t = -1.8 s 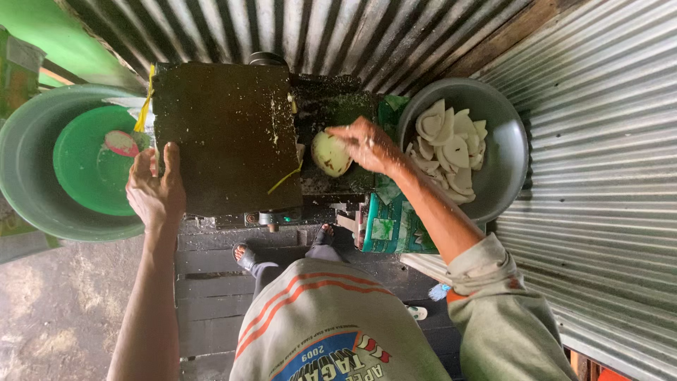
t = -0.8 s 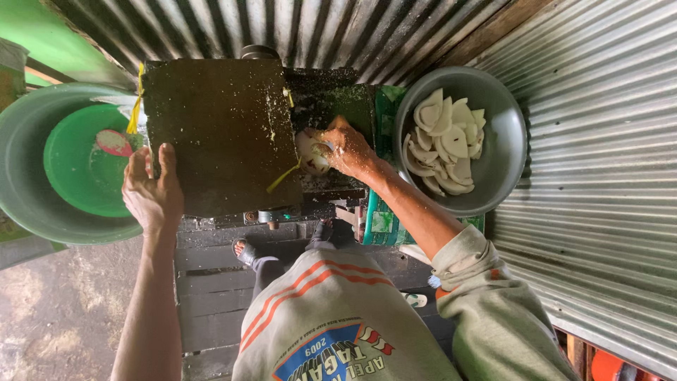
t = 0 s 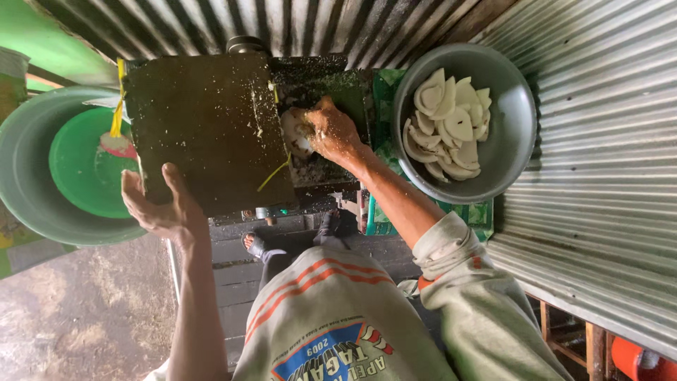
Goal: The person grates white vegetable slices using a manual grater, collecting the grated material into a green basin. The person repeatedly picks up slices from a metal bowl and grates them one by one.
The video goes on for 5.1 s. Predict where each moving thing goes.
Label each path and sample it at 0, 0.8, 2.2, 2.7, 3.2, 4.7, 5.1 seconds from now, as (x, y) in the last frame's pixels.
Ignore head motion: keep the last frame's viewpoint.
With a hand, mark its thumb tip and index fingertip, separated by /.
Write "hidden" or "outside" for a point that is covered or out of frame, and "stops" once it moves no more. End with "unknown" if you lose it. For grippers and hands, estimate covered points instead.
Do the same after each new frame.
right hand: (303, 132)/(304, 120) (299, 126)/(310, 116) (305, 143)/(315, 138) (311, 145)/(308, 134) (316, 136)/(306, 121) (305, 132)/(298, 107) (318, 128)/(310, 115)

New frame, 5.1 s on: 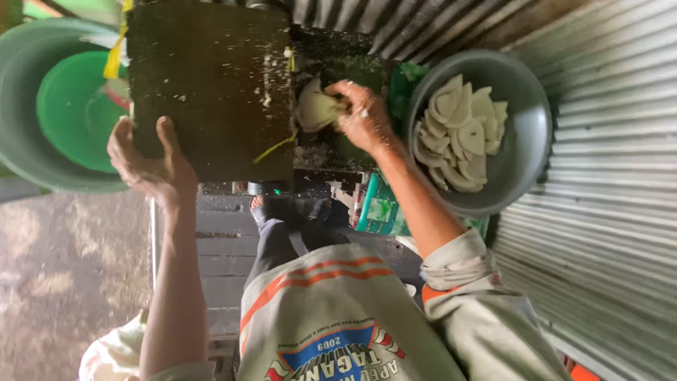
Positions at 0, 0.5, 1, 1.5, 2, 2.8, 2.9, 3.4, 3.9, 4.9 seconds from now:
white rounded slice: (315, 106) (302, 99) (300, 101) (298, 98) (298, 98) (297, 101) (297, 99) (298, 105) (297, 106) hidden
right hand: (333, 105)/(328, 90) (311, 114)/(312, 103) (317, 109)/(328, 116) (313, 107)/(310, 94) (314, 105)/(309, 100) (329, 86)/(308, 105) (331, 86)/(302, 102) (323, 87)/(310, 106) (321, 100)/(317, 105) (315, 107)/(320, 117)

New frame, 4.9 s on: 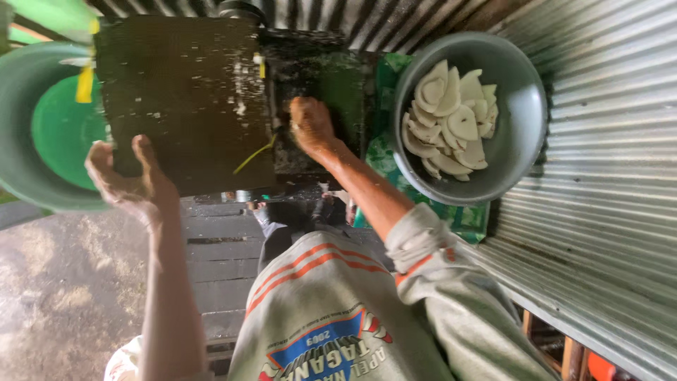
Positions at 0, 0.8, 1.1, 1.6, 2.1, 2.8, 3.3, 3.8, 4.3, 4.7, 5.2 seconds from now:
small white slice: (432, 91) (432, 91) (425, 92) (401, 89) (289, 113) (280, 114) (275, 105) (278, 111) (275, 110) (275, 108) hidden
left hand: (138, 135)/(109, 146) (143, 135)/(107, 145) (144, 148)/(106, 145) (136, 139)/(106, 145) (134, 133)/(101, 135) (134, 135)/(100, 133) (134, 136)/(100, 137) (133, 134)/(101, 140) (131, 138)/(98, 138) (131, 135)/(101, 143) (128, 144)/(108, 145)
right hand: (295, 113)/(300, 122) (428, 101)/(426, 96) (422, 97)/(421, 89) (414, 91)/(413, 71) (305, 98)/(284, 108) (296, 103)/(297, 114) (298, 84)/(279, 99) (300, 96)/(303, 110) (296, 91)/(300, 113) (292, 88)/(293, 105) (300, 87)/(298, 90)

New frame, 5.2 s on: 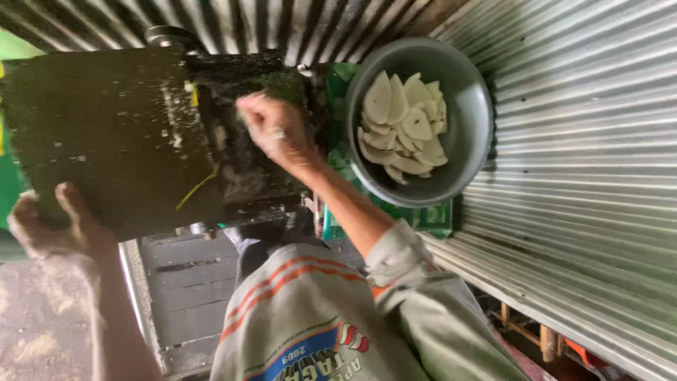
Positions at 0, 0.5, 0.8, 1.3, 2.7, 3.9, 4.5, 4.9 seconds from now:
large white curved slice: (377, 97) (377, 97) (379, 126) (292, 133) (240, 136) (235, 133) (238, 133) (235, 128)
left hand: (66, 195)/(45, 197) (82, 197)/(23, 208) (76, 191)/(51, 200) (70, 187)/(38, 195) (69, 183)/(30, 187) stops
right hand: (247, 114)/(246, 118) (377, 118)/(376, 108) (383, 121)/(383, 102) (296, 126)/(284, 104) (250, 153)/(242, 133) (239, 149)/(247, 133) (255, 144)/(252, 136) (256, 142)/(247, 129)

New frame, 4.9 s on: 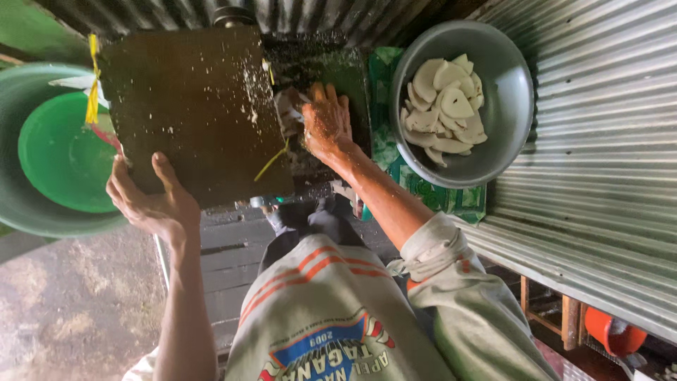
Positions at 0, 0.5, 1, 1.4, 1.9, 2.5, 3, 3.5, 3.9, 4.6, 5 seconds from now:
large white curved slice: (290, 112) (290, 128) (287, 126) (284, 125) (283, 126) (308, 143) (290, 148) (294, 123) (284, 124) stops
left hand: (158, 157)/(119, 158) (149, 163)/(114, 167) (145, 160)/(111, 167) (146, 160)/(111, 166) (147, 159)/(110, 165) (147, 163)/(111, 167) (149, 165)/(111, 166) (148, 161)/(112, 165) (144, 161)/(112, 164) (130, 164)/(86, 169) (133, 165)/(85, 169)
right hand: (315, 125)/(307, 112) (313, 125)/(312, 116) (309, 125)/(311, 122) (302, 111)/(309, 122) (307, 125)/(306, 125) (324, 148)/(308, 119) (302, 165)/(293, 131) (304, 126)/(304, 108) (296, 121)/(293, 111) (277, 122)/(278, 115) (278, 114)/(272, 102)

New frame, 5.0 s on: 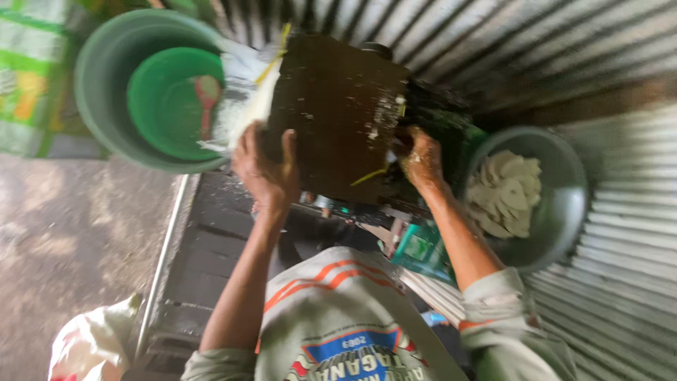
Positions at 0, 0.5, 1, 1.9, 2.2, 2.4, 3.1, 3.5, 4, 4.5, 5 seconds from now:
left hand: (290, 134)/(256, 122) (292, 132)/(262, 124) (292, 134)/(263, 125) (293, 135)/(263, 127) (292, 132)/(267, 126) (281, 137)/(267, 136) (266, 152)/(258, 142) (252, 149)/(262, 142) (283, 149)/(278, 139) (280, 131)/(255, 130) (294, 130)/(265, 127)
right hand: (399, 141)/(398, 130) (404, 151)/(404, 145) (418, 140)/(394, 144) (412, 139)/(394, 147) (415, 138)/(396, 144) (412, 135)/(401, 140) (533, 228)/(548, 206) (530, 222)/(534, 214) (643, 178)/(639, 176) (546, 221)/(544, 203) (543, 203)/(542, 174)

